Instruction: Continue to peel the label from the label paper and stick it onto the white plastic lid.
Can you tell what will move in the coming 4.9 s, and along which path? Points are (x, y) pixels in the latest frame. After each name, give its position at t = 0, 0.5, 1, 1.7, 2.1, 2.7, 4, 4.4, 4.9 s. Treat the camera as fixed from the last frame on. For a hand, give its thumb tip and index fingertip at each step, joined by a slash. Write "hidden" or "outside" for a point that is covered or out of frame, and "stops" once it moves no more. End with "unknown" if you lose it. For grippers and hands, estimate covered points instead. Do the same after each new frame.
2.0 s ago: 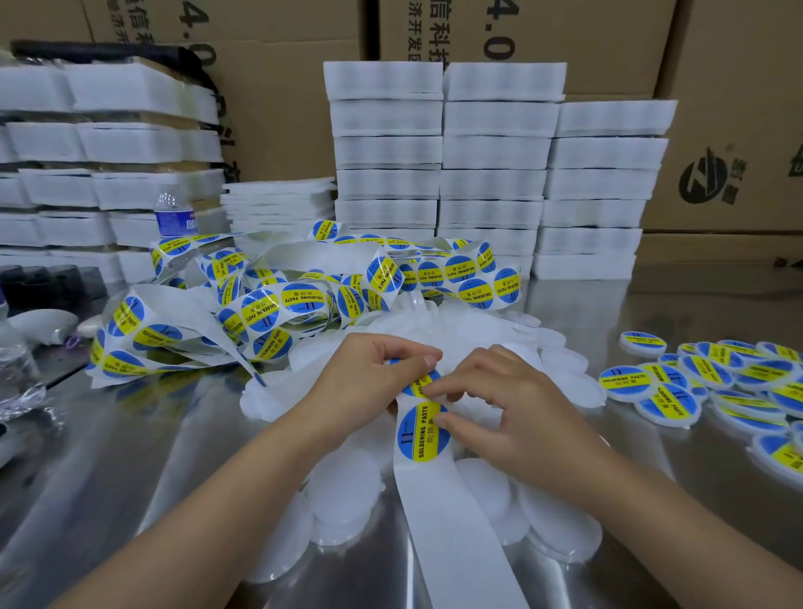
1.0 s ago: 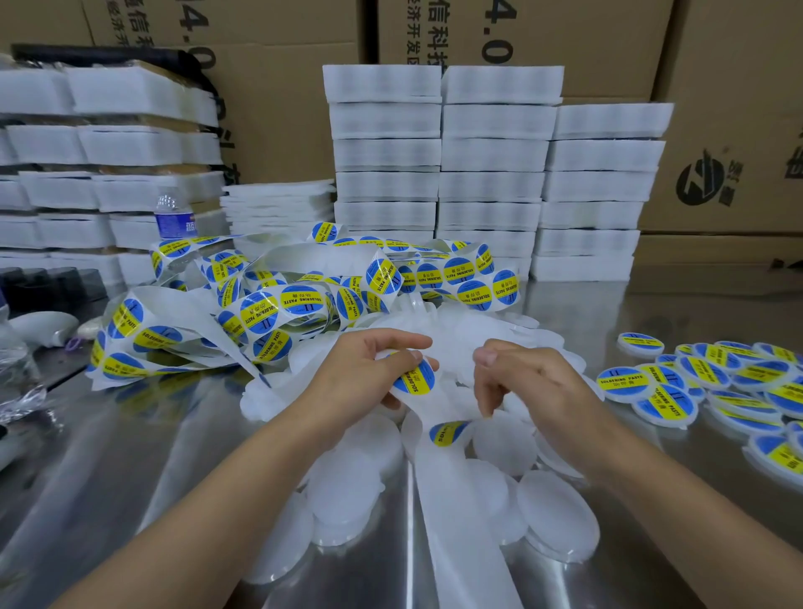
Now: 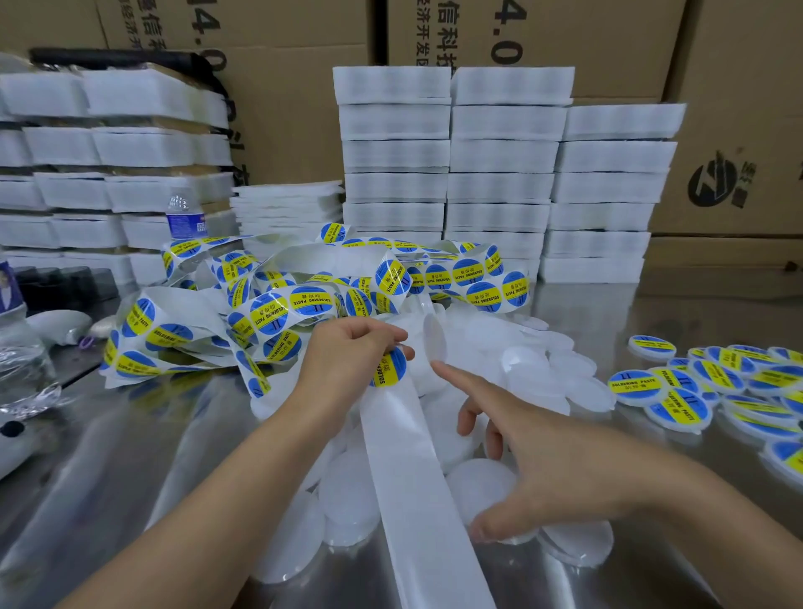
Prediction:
long white label backing strip: (404, 458) (404, 460) (423, 478) (449, 490) (454, 470) (455, 471) (449, 472) (450, 475) (454, 490)
round blue and yellow label: (434, 337) (434, 343) (540, 249) (512, 247) (490, 308) (477, 340) (461, 345) (472, 351) (492, 372)
round white plastic lid: (483, 492) (485, 490) (491, 383) (484, 371) (458, 341) (471, 342) (462, 344) (474, 350) (494, 371)
round blue and yellow label: (388, 367) (391, 368) (419, 395) (439, 406) (428, 383) (432, 387) (429, 388) (435, 394) (446, 414)
left hand: (386, 333)/(411, 333) (388, 335)/(413, 335) (430, 363)/(455, 369) (464, 364)/(474, 382) (443, 335)/(462, 351) (450, 340)/(465, 356) (440, 341)/(459, 355) (447, 345)/(470, 354) (459, 367)/(476, 397)
right hand: (468, 541)/(431, 361) (470, 514)/(430, 364) (463, 394)/(516, 269) (456, 396)/(486, 284) (545, 297)/(514, 320) (526, 323)/(497, 350) (543, 317)/(508, 327) (469, 346)/(460, 356) (450, 391)/(464, 347)

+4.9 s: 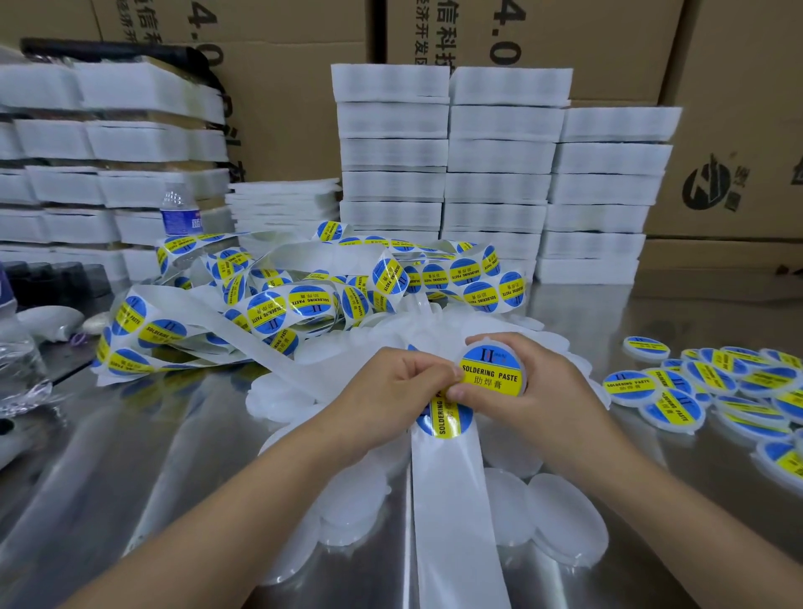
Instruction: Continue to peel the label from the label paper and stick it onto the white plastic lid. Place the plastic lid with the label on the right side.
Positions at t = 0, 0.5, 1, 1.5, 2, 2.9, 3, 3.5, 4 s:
long white label backing strip: (450, 490) (441, 490) (443, 490) (444, 483) (447, 476) (444, 472) (443, 470) (441, 471) (444, 477)
round blue and yellow label: (491, 372) (495, 373) (498, 377) (487, 365) (615, 319) (690, 377) stops
round white plastic lid: (492, 370) (496, 372) (498, 377) (488, 365) (615, 319) (690, 379) stops
round blue and yellow label: (443, 413) (442, 415) (446, 421) (436, 403) (437, 397) (438, 388) (441, 388) (438, 394) (434, 422)
left hand: (456, 366)/(473, 396) (454, 363)/(484, 386) (468, 371)/(494, 401) (454, 354)/(481, 373) (444, 368)/(473, 362) (451, 403)/(460, 326) (450, 407)/(466, 337) (455, 410)/(482, 386) (427, 321)/(432, 284)
right hand: (447, 390)/(462, 346) (461, 361)/(474, 371) (503, 328)/(501, 385) (446, 395)/(471, 310) (594, 334)/(630, 288) (516, 341)/(513, 332) (486, 358)/(477, 354) (462, 390)/(451, 383) (448, 404)/(446, 408)

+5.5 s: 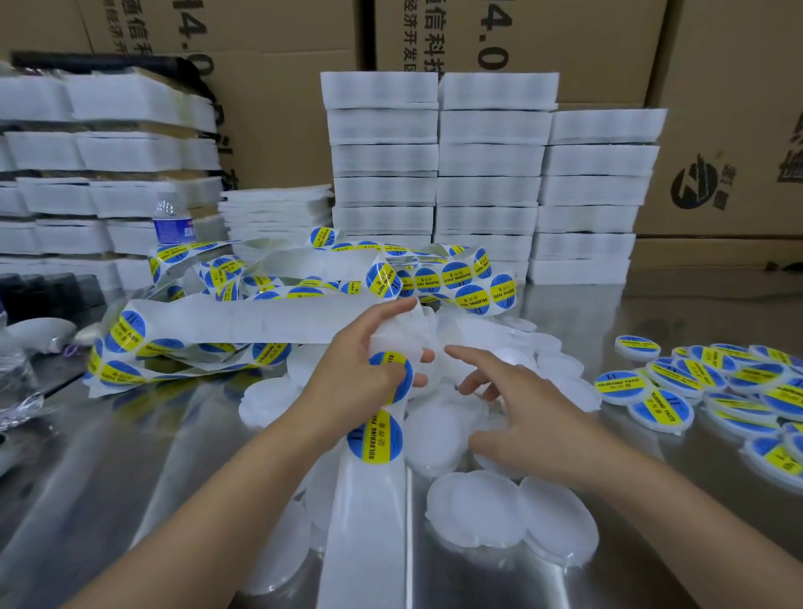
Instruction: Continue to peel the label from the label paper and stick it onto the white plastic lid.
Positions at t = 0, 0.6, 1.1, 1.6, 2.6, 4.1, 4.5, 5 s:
long white label backing strip: (370, 490) (364, 484) (363, 483) (420, 495) (398, 495) (393, 499) (386, 502) (377, 528)
round blue and yellow label: (433, 330) (427, 339) (467, 299) (495, 267) (459, 353) (451, 367) (459, 369) (473, 376)
round white plastic lid: (437, 436) (431, 436) (448, 394) (459, 364) (456, 357) (453, 367) (460, 367) (473, 376)
round blue and yellow label: (375, 437) (361, 428) (362, 428) (412, 442) (400, 443) (398, 447) (395, 450) (399, 476)
round blue and yellow label: (391, 375) (380, 374) (379, 374) (411, 388) (408, 396) (408, 401) (410, 403) (428, 426)
left hand: (386, 372)/(422, 304) (372, 355)/(411, 344) (365, 362)/(417, 354) (434, 350)/(437, 378) (436, 374)/(445, 385) (439, 376)/(446, 390) (445, 380)/(448, 395) (482, 409)/(460, 417)
right hand: (462, 434)/(434, 342) (416, 469)/(413, 348) (436, 424)/(454, 314) (444, 398)/(478, 282) (502, 320)/(479, 353) (499, 328)/(476, 362) (494, 332)/(474, 348) (453, 374)/(459, 395)

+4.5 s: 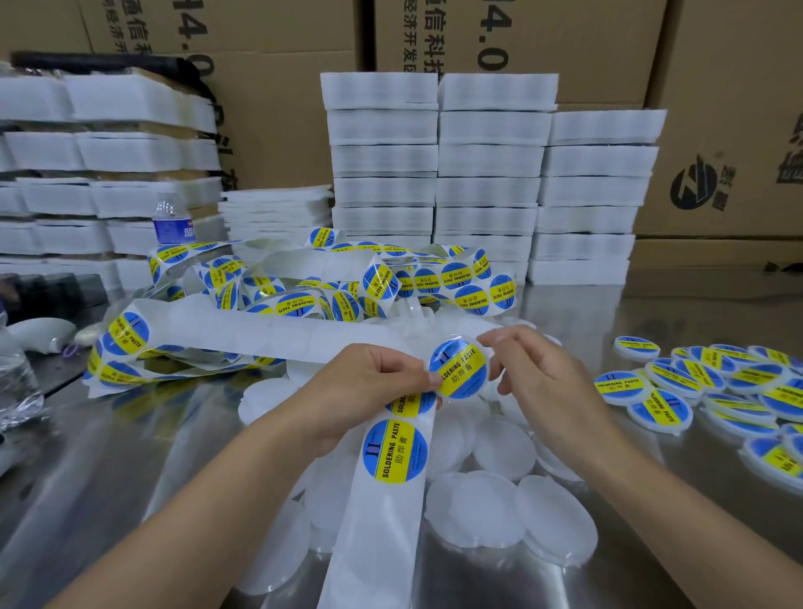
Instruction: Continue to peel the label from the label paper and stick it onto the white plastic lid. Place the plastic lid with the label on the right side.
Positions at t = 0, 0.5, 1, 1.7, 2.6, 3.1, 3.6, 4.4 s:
long white label backing strip: (385, 502) (376, 528) (377, 528) (385, 516) (457, 485) (454, 488) (444, 488) (419, 490)
round blue and yellow label: (458, 369) (472, 376) (477, 388) (475, 381) (590, 322) (602, 361) (626, 434) (626, 434)
round white plastic lid: (459, 368) (472, 376) (477, 386) (475, 380) (590, 322) (602, 361) (626, 437) (626, 437)
round blue and yellow label: (394, 451) (398, 477) (398, 479) (401, 462) (439, 417) (438, 425) (427, 418) (425, 431)
round blue and yellow label: (409, 403) (427, 426) (429, 430) (426, 417) (420, 360) (423, 367) (423, 369) (430, 383)
left hand: (444, 381)/(447, 395) (482, 410)/(459, 417) (474, 407)/(467, 420) (469, 396)/(457, 413) (443, 383)/(455, 338) (442, 400)/(455, 348) (409, 371)/(452, 351) (422, 388)/(455, 364)
right hand: (493, 333)/(474, 349) (453, 375)/(458, 395) (462, 361)/(470, 395) (490, 336)/(487, 391) (582, 341)/(613, 296) (620, 367)/(619, 351) (437, 405)/(431, 379) (435, 419)/(428, 404)

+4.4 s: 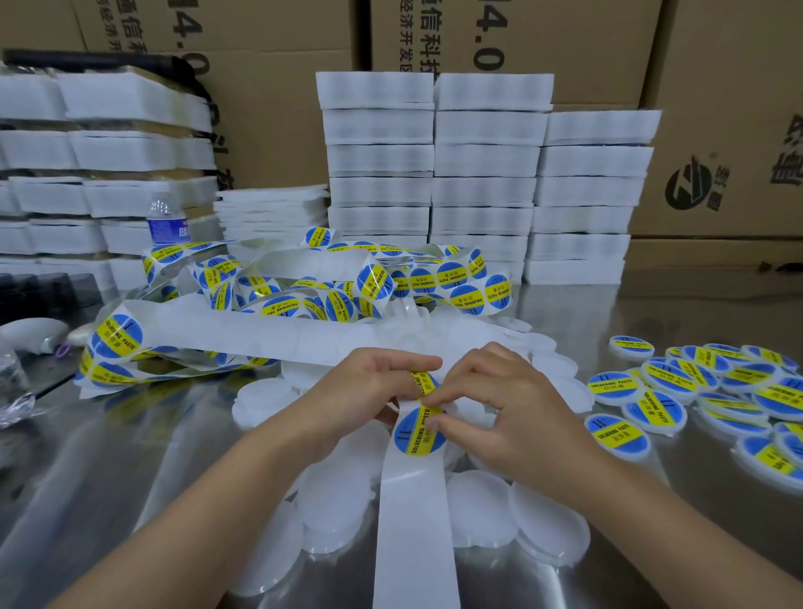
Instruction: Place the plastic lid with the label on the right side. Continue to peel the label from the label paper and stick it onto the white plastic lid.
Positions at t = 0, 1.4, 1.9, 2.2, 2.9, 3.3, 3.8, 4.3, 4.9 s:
long white label backing strip: (413, 490) (371, 485) (350, 484) (362, 484) (413, 501) (404, 515) (403, 512) stops
round blue and yellow label: (419, 431) hidden (416, 336) (421, 339) (503, 267) (490, 262) (452, 350) (443, 360) (441, 362)
round white plastic lid: hidden (435, 441) (432, 445) (430, 445) (457, 372) (446, 367) (447, 358) stops
round blue and yellow label: (424, 383) (370, 422) (357, 423) (365, 421) (403, 449) (402, 464) (401, 457) stops
left hand: (416, 388)/(449, 364) (375, 350)/(410, 340) (370, 350)/(405, 345) (371, 355)/(411, 339) (414, 360)/(435, 374) (435, 375)/(439, 390) (433, 367)/(439, 385) (434, 366)/(440, 383) (427, 369)/(429, 384)
right hand: (429, 419)/(422, 404) (470, 362)/(487, 307) (413, 473)/(406, 356) (416, 467)/(412, 352) (442, 391)/(481, 290) (434, 400)/(465, 297) (513, 311)/(470, 356) (502, 320)/(460, 358) (521, 307)/(473, 352)

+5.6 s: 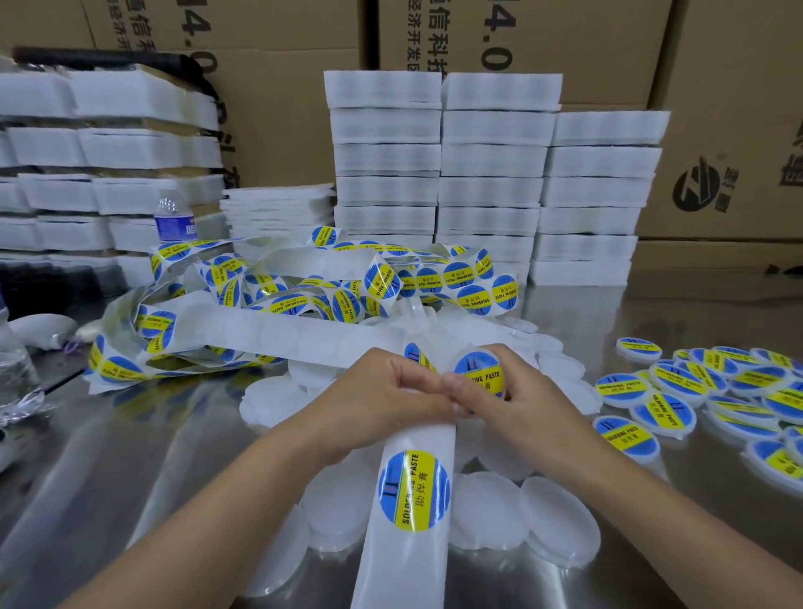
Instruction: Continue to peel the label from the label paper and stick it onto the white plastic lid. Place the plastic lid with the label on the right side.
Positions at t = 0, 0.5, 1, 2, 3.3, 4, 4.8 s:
long white label backing strip: (405, 542) (394, 555) (411, 542) (436, 526) (426, 497) (417, 500) (377, 448)
round blue and yellow label: (481, 375) (478, 387) (481, 380) hidden (656, 405) stops
round white plastic lid: (481, 374) (478, 385) (481, 380) hidden (656, 408) stops
round blue and yellow label: (414, 490) (408, 503) (419, 490) (431, 472) (423, 438) (418, 463) (394, 512)
left hand: (463, 408)/(471, 401) (482, 426)/(462, 429) (478, 410)/(466, 423) (450, 380)/(467, 390) (430, 369)/(444, 336) (386, 322)/(353, 282) (313, 319)/(325, 284)
right hand: (449, 372)/(456, 371) (452, 365)/(463, 389) (495, 333)/(466, 370) (641, 403)/(652, 402) (437, 417)/(433, 410) (434, 446)/(431, 446) (433, 530)/(438, 525)

